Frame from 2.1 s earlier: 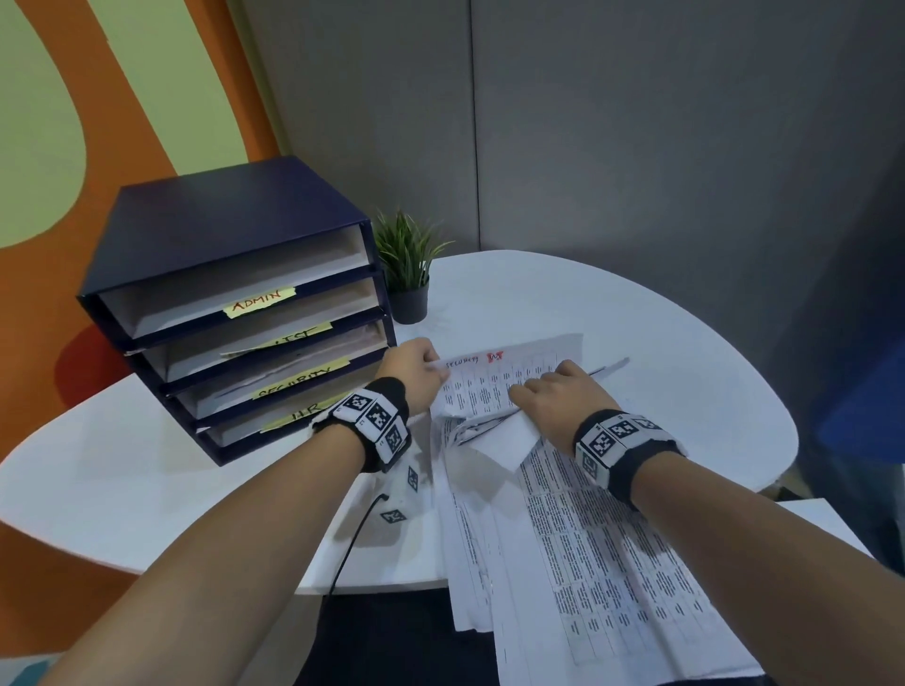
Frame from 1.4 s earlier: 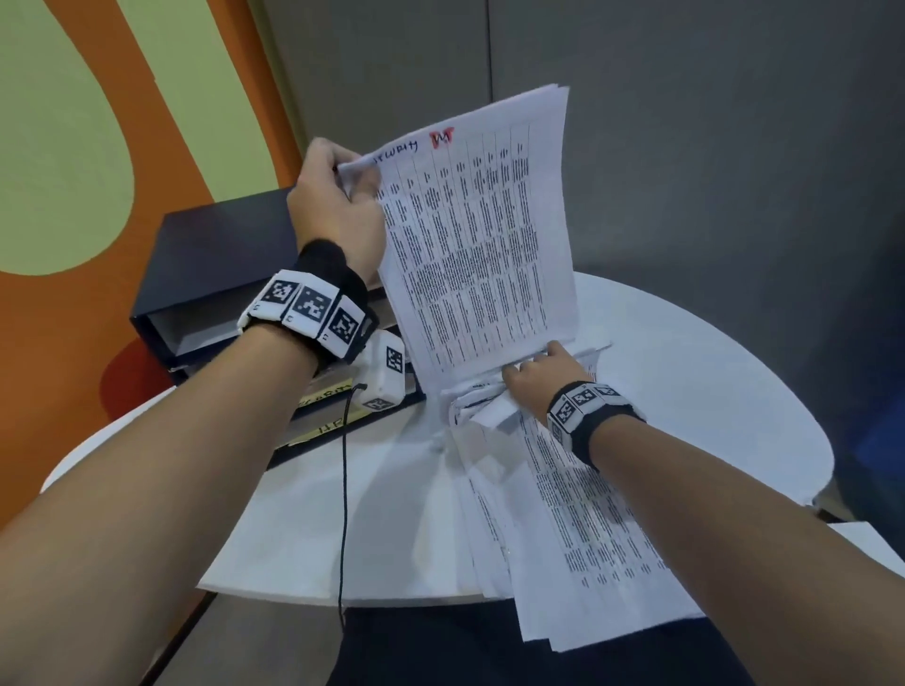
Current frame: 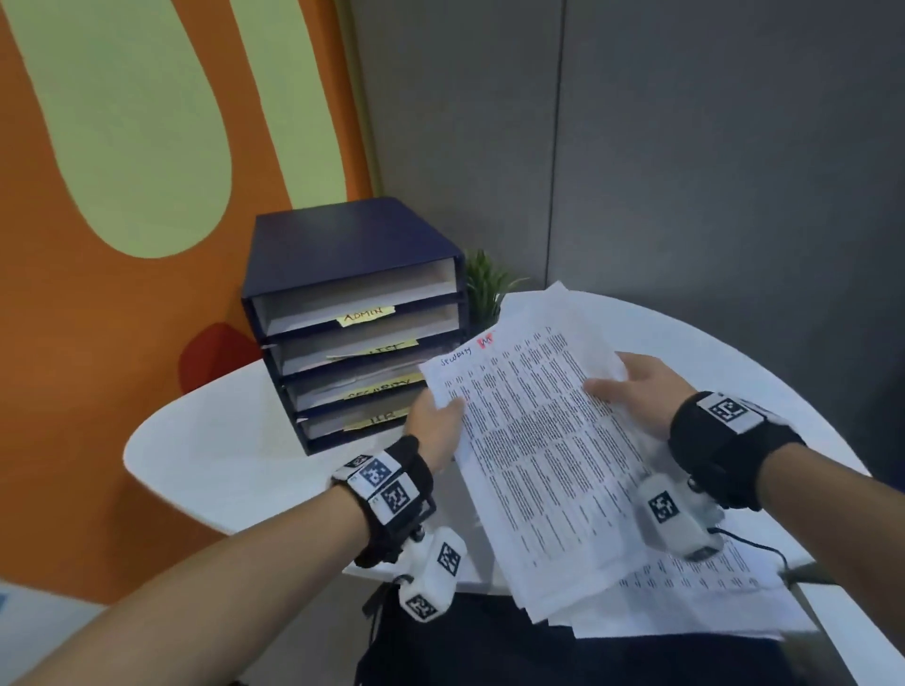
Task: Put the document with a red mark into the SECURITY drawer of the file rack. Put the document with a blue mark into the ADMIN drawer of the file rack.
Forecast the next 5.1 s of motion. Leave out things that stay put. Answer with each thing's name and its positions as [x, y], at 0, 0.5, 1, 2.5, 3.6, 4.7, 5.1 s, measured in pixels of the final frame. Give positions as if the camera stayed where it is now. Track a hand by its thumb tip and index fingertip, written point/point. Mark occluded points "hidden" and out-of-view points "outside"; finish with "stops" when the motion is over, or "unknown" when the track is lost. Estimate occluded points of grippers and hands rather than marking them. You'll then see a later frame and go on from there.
printed document with red mark: [544, 450] [458, 468] [387, 476] [372, 376] stops
printed document with blue ADMIN heading: [693, 583] [693, 583] [693, 583] [693, 583] [632, 520] [598, 501] [600, 507]
loose stack of printed papers: [665, 601] [665, 601] [665, 601] [665, 601] [571, 516] [558, 517] [564, 525]
left hand: [459, 394]/[464, 375] [379, 419]/[379, 421] [326, 400]/[321, 414] [331, 403]/[340, 413] [507, 388]/[488, 361] [522, 431]/[528, 419] [495, 416]/[514, 398]
right hand: [587, 378]/[581, 372] [508, 397]/[505, 401] [456, 428]/[453, 426] [433, 357]/[437, 370] [622, 495]/[614, 419] [590, 433]/[568, 356] [593, 422]/[571, 414]

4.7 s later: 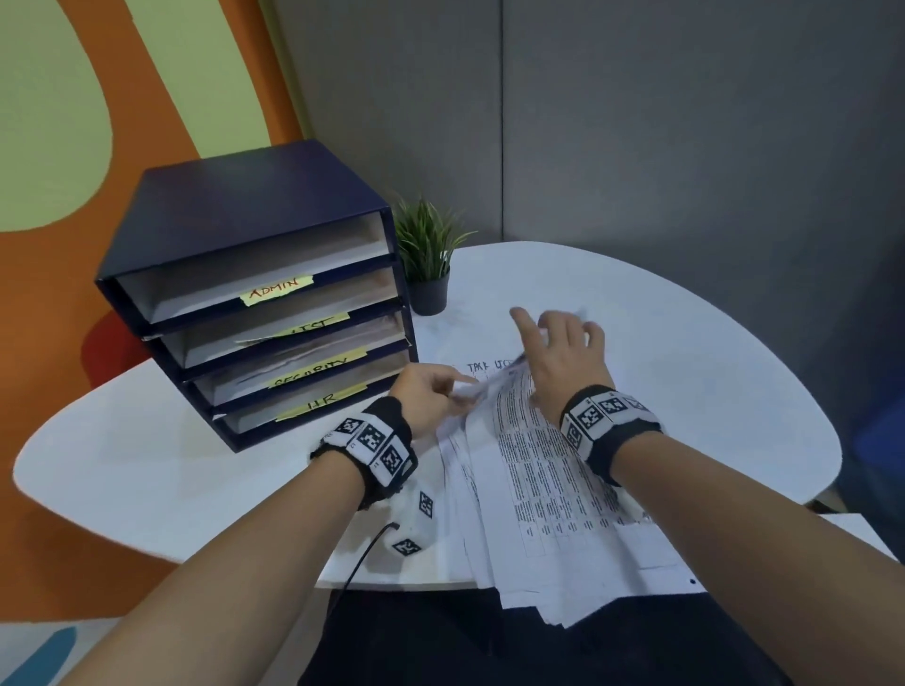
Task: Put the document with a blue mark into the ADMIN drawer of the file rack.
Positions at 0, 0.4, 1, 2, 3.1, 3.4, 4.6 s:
printed document with blue ADMIN heading: [554, 481] [557, 488] [566, 488] [572, 508] [585, 498] [588, 507] [587, 499]
loose stack of printed papers: [516, 495] [517, 507] [532, 506] [538, 520] [535, 514] [550, 514] [542, 518]
left hand: [473, 407]/[478, 394] [442, 394]/[463, 371] [459, 372]/[463, 376] [463, 383]/[459, 386] [468, 384]/[440, 356] [474, 374]/[468, 383] [464, 365]/[460, 352]
right hand: [547, 402]/[520, 320] [549, 392]/[526, 384] [536, 393]/[500, 338] [562, 433]/[538, 395] [575, 396]/[554, 391] [577, 395]/[549, 384] [575, 395]/[540, 353]

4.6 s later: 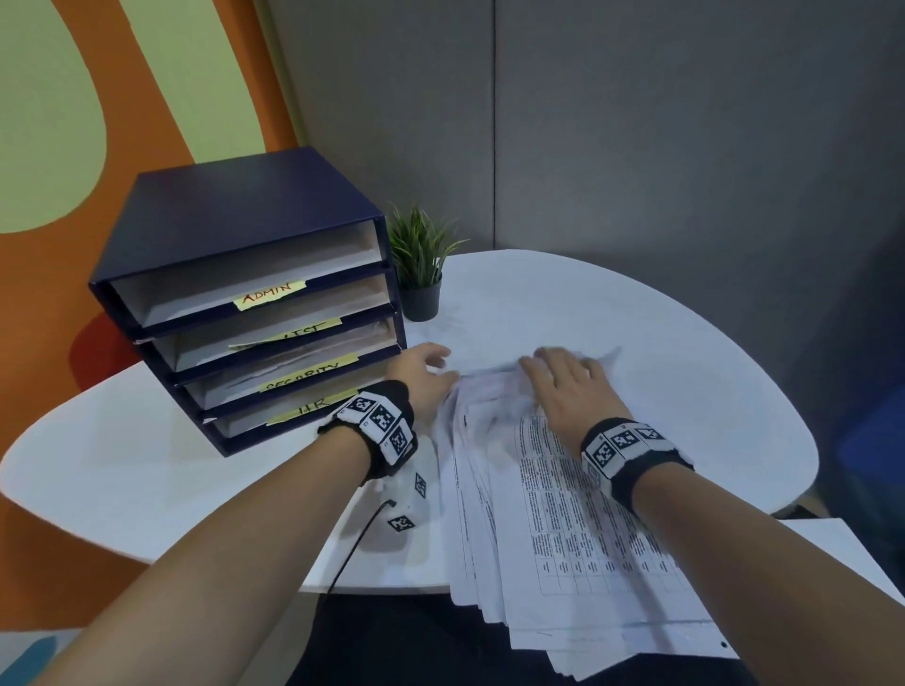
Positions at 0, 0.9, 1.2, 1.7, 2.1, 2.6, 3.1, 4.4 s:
printed document with blue ADMIN heading: [573, 502] [584, 486] [557, 468] [451, 419] [393, 385] [336, 375] [286, 321] [251, 272]
loose stack of printed papers: [523, 516] outside stops
left hand: [454, 370]/[450, 357] [535, 472]/[467, 384] [490, 403]/[476, 421] [360, 377]/[364, 401] [271, 345]/[295, 366] [214, 326]/[244, 359] [158, 302]/[217, 314] [128, 299]/[158, 303]
right hand: [562, 400]/[528, 358] [629, 513]/[668, 448] [613, 436]/[648, 392] [511, 363]/[531, 371] [441, 285]/[428, 290] [390, 277]/[410, 293] [366, 279]/[377, 285] [314, 273]/[344, 258]

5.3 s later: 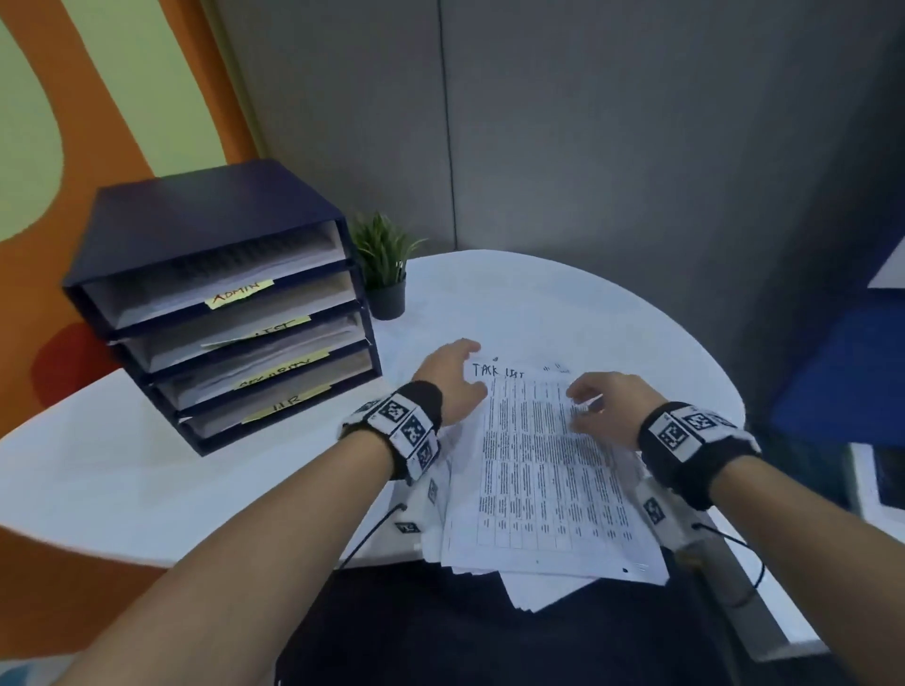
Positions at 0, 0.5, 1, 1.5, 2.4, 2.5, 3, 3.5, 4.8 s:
loose stack of printed papers: [537, 474] [556, 463] [534, 469] [512, 472] [512, 476] [510, 477] [537, 480] stops
left hand: [481, 382]/[475, 347] [477, 393]/[461, 372] [477, 407]/[451, 403] [442, 380]/[434, 364] [416, 382]/[410, 366] [432, 392]/[416, 367] [464, 416]/[444, 397] [435, 369]/[430, 372] [453, 383]/[447, 391]
right hand: [570, 424]/[568, 399] [593, 407]/[556, 387] [529, 416]/[487, 341] [518, 393]/[496, 391] [517, 391]/[512, 390] [520, 389]/[513, 392] [552, 378]/[535, 388] [545, 393]/[534, 402] [544, 390]/[528, 398]

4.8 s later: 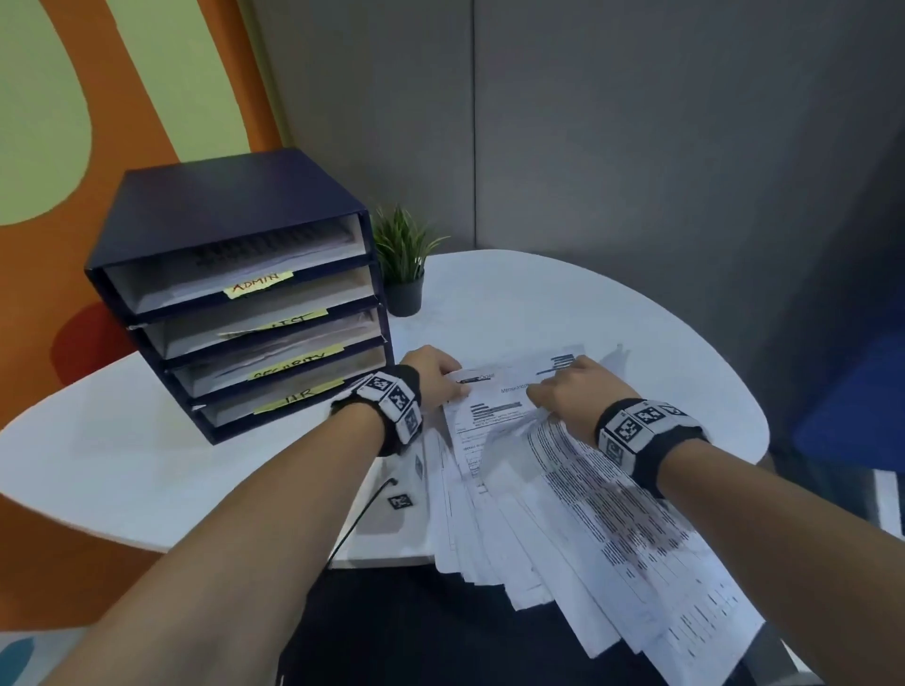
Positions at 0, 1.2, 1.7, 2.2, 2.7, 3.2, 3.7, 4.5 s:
printed document with bold dark blue ADMIN heading: hidden hidden hidden hidden hidden hidden [476, 391] [482, 358]
loose stack of printed papers: [566, 502] [551, 510] [550, 508] [552, 511] [549, 510] [547, 514] [544, 510] [560, 508]
left hand: [469, 387]/[461, 394] [469, 394]/[470, 400] [466, 398]/[451, 361] [468, 413]/[480, 410] [443, 382]/[441, 363] [470, 419]/[471, 416] [438, 389]/[422, 367] [421, 314]/[423, 322]
right hand: [562, 400]/[545, 407] [541, 402]/[513, 344] [546, 405]/[530, 398] [537, 410]/[509, 354] [541, 412]/[530, 392] [543, 424]/[528, 392] [541, 410]/[528, 397] [562, 380]/[539, 385]

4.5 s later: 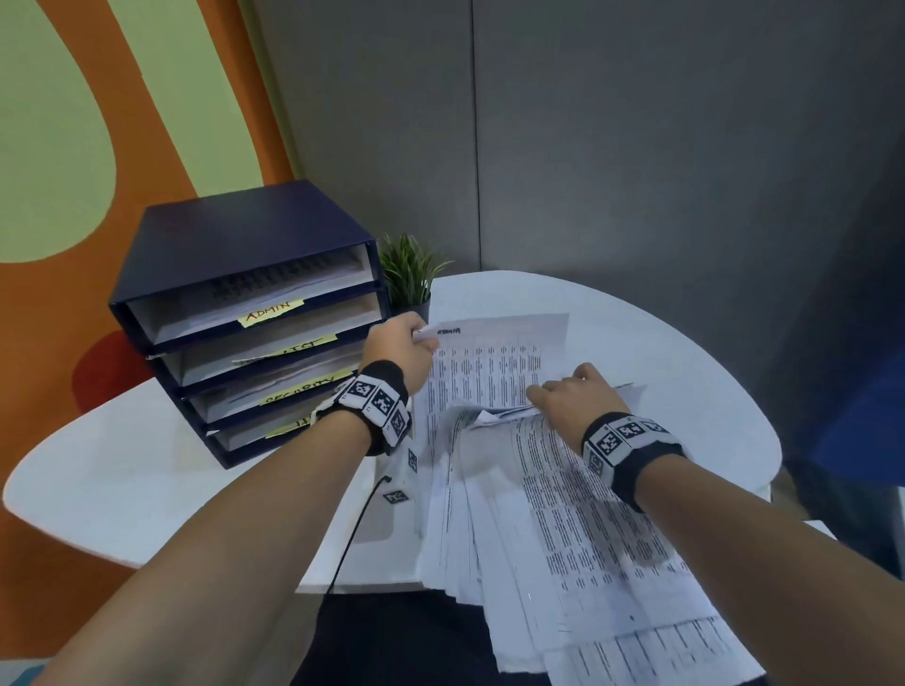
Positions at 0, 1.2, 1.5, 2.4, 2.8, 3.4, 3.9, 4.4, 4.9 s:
printed document with bold dark blue ADMIN heading: [488, 379] [520, 482] [485, 438] [499, 424] [578, 464] [544, 392] [412, 410] [293, 372] [267, 309]
loose stack of printed papers: [566, 530] [605, 571] stops
left hand: [427, 337]/[430, 345] [457, 378]/[461, 383] [419, 326]/[429, 335] [399, 334]/[385, 351] [451, 389]/[458, 402] [455, 320]/[441, 336] [315, 335]/[336, 343] [184, 335]/[226, 341] [196, 309]/[206, 321]
right hand: [567, 400]/[545, 405] [654, 417]/[646, 429] [609, 420]/[613, 423] [551, 271]/[529, 308] [642, 392]/[649, 397] [609, 310]/[600, 324] [486, 316]/[485, 301] [379, 303]/[370, 299] [367, 303]/[378, 302]

